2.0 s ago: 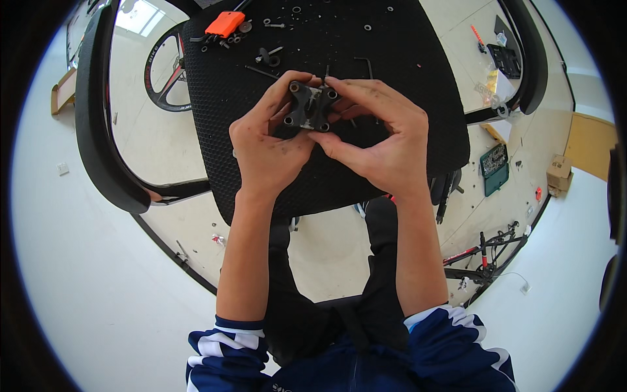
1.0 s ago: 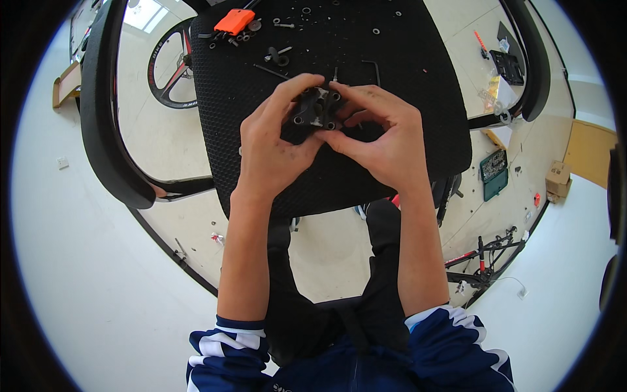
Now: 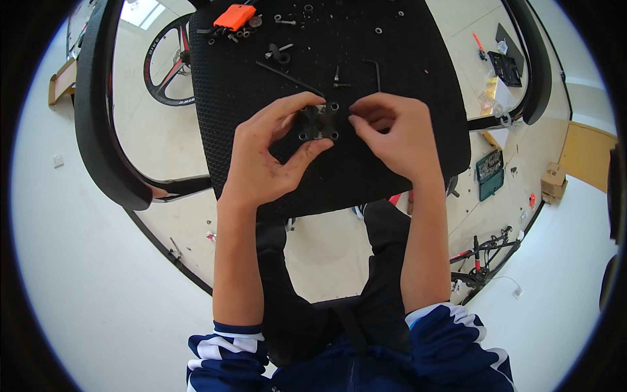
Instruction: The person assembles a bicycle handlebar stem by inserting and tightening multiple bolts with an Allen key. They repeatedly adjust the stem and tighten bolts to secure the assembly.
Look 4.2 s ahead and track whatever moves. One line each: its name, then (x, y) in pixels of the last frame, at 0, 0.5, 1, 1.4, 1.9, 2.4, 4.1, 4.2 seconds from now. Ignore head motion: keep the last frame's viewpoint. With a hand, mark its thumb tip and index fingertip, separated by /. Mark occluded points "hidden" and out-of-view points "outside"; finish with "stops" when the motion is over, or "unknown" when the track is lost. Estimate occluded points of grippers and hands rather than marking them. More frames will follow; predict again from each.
black handlebar stem body: (310, 123) (314, 119) (315, 122) (321, 108) (320, 106) (321, 109) (277, 132) (277, 132)
black four-hole stem faceplate: (319, 122) (321, 116) (327, 119) (343, 99) (343, 90) (346, 95) (337, 105) (336, 105)
small stem bolt: hidden (342, 129) (343, 134) (367, 110) (360, 96) (364, 98) hidden hidden
left hand: (327, 143)/(321, 101) (330, 138)/(322, 93) (325, 137)/(327, 94) (338, 122)/(330, 84) (345, 118)/(333, 89) (352, 121)/(339, 100) (236, 110)/(282, 116) (237, 110)/(283, 115)
right hand: (358, 121)/(353, 110) (353, 136)/(347, 120) (348, 142)/(352, 131) (373, 115)/(372, 107) (362, 97)/(364, 113) (374, 102)/(374, 121) (337, 112)/(334, 92) (334, 112)/(332, 94)

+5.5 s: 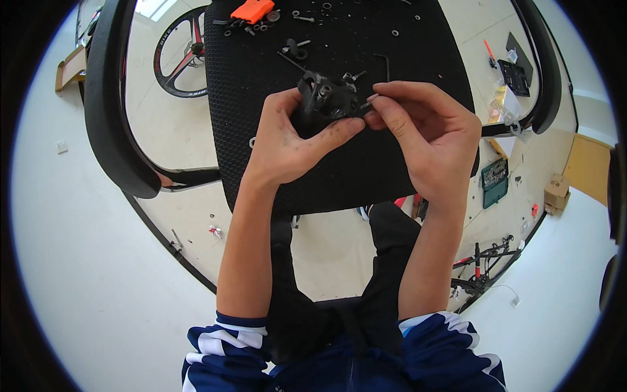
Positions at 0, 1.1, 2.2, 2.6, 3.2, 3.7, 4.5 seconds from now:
black handlebar stem body: (313, 108) (325, 119) (329, 117) (330, 119) (331, 116) (331, 116) (335, 112)
black four-hole stem faceplate: (338, 98) (349, 110) (358, 110) (357, 112) (356, 108) (357, 107) (362, 102)
small stem bolt: (347, 77) (354, 91) (359, 91) (358, 93) (355, 91) (355, 90) hidden
small stem bolt: (372, 98) (372, 114) (378, 116) (376, 115) (375, 113) (373, 112) (379, 112)
left hand: (359, 124)/(340, 118) (362, 140)/(346, 120) (368, 136)/(350, 121) (362, 134)/(348, 117) stops
right hand: (382, 103)/(379, 87) (370, 117)/(376, 112) (383, 118)/(387, 120) (376, 116)/(381, 126) (371, 106)/(375, 117) (377, 113)/(380, 110) (384, 115)/(386, 108)

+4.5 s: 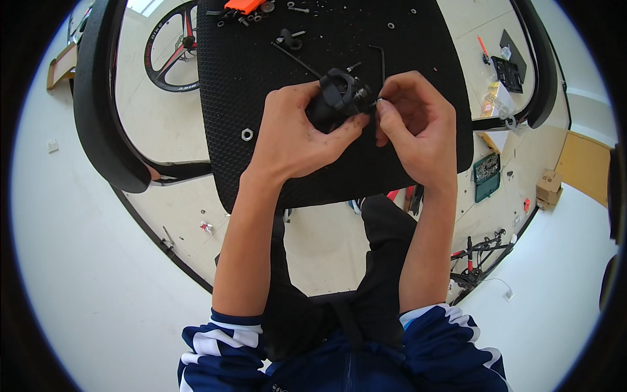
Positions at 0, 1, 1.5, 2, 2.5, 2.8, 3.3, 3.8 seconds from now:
black four-hole stem faceplate: (358, 93) (341, 94) (352, 100) (351, 102) (350, 101) (353, 103) (355, 101) (337, 109)
small stem bolt: hidden (344, 73) (354, 81) (356, 85) (356, 81) (357, 83) (356, 81) (353, 96)
small stem bolt: (375, 103) (346, 114) (357, 117) (356, 116) (354, 112) (355, 116) (353, 118) hidden
black L-shaped Allen key: (382, 67) (389, 74) (408, 61) (409, 62) (409, 56) (412, 56) (418, 66) (400, 77)
left hand: (361, 122)/(343, 112) (349, 114)/(335, 89) (351, 124)/(343, 101) (354, 130)/(344, 110) (356, 129)/(346, 110) (358, 130)/(350, 108) (356, 127)/(348, 101) (339, 129)/(348, 93)
right hand: (380, 106)/(383, 99) (376, 79)/(382, 85) (391, 60)/(388, 58) (379, 67)/(377, 61) (383, 59)/(382, 45) (389, 57)/(387, 42) (392, 53)/(388, 40) (367, 86)/(357, 65)

